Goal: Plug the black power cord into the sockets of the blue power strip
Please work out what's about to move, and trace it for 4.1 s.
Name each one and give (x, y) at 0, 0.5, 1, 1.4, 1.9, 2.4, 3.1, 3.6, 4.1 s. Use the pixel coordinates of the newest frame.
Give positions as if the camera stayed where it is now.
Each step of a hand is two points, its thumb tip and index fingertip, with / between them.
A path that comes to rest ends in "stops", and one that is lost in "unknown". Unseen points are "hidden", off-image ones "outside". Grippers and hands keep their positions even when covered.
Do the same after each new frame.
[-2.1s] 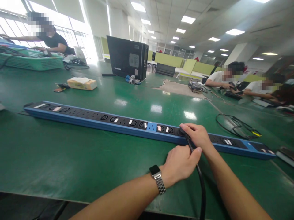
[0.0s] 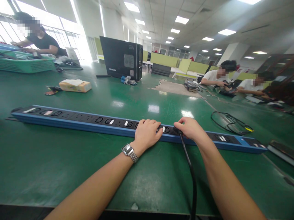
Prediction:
black power cord with plug: (177, 130) (178, 131) (176, 130) (177, 130) (205, 126) (211, 134) (216, 130) (240, 137) (237, 136)
right hand: (175, 124)/(176, 128) (174, 124)/(178, 128) (173, 125)/(176, 128) (175, 126)/(176, 128) (201, 123)/(202, 125) (209, 131)/(209, 132) (216, 127)/(215, 129) (239, 135)/(236, 136) (236, 133)/(235, 136)

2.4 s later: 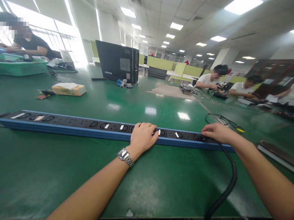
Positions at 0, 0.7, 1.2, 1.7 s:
black power cord with plug: (205, 136) (209, 133) (232, 138) (230, 138)
right hand: (204, 133)/(203, 134) (209, 130)/(209, 131) (231, 137)/(229, 137) (229, 135)/(228, 137)

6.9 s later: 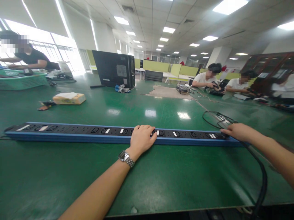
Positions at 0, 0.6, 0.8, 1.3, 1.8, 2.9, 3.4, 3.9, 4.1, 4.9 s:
black power cord with plug: (226, 134) (229, 124) (211, 129) (204, 133) (202, 135) (210, 116) (184, 106) (171, 132) (170, 133) (169, 133)
left hand: (157, 132)/(155, 129) (157, 132)/(155, 130) (157, 132)/(156, 130) (156, 132)/(156, 129) (157, 132)/(156, 130) (157, 132)/(155, 130) (157, 133)/(156, 130) (157, 133)/(156, 130) (157, 133)/(156, 130) (166, 138)/(166, 134)
right hand: (220, 130)/(229, 136) (223, 122)/(232, 128) (206, 124)/(215, 131) (199, 128)/(208, 134) (198, 130)/(206, 135) (211, 112)/(220, 120) (183, 100)/(190, 109) (168, 127)/(176, 133) (168, 128)/(174, 133) (177, 128)/(179, 130)

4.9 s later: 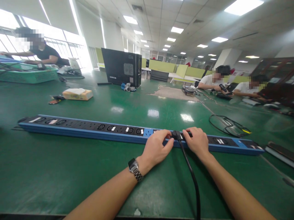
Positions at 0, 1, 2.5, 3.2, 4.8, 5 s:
black power cord with plug: (176, 135) (148, 130) (152, 112) (113, 125) (59, 119) (65, 119)
left hand: (172, 139)/(173, 135) (152, 131)/(145, 133) (153, 119)/(145, 122) (114, 127)/(113, 122) (60, 118)/(61, 113) (66, 121)/(68, 116)

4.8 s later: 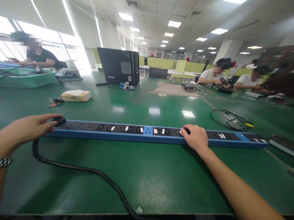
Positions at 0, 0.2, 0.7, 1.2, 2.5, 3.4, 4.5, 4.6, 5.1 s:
black power cord with plug: (59, 122) (65, 121) (65, 121) (66, 124) (137, 117) (118, 125) (146, 126) (149, 127) (153, 122)
left hand: (59, 120)/(60, 115) (65, 122)/(67, 117) (66, 121)/(68, 118) (71, 123)/(72, 118) (139, 117)/(138, 113) (123, 125)/(122, 124) (150, 127)/(151, 127) (152, 127)/(152, 128) (156, 119)/(158, 120)

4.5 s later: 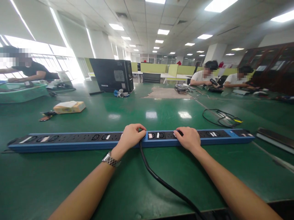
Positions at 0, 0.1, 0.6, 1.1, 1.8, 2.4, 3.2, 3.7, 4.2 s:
black power cord with plug: (142, 132) (144, 132) (147, 127) (172, 135) (173, 134) (170, 134) (206, 132) (205, 132) (205, 134)
left hand: (145, 132)/(146, 133) (146, 132)/(147, 133) (150, 125)/(152, 125) (176, 130)/(175, 133) (174, 126)/(172, 134) (165, 129)/(164, 132) (168, 130)/(164, 134) (171, 131)/(165, 134) (179, 144)/(173, 128)
right hand: (175, 131)/(177, 132) (175, 131)/(177, 132) (175, 130)/(176, 133) (184, 125)/(179, 130) (179, 127)/(177, 129) (170, 134)/(168, 127) (208, 134)/(203, 129) (203, 135)/(199, 130) (202, 132)/(201, 130)

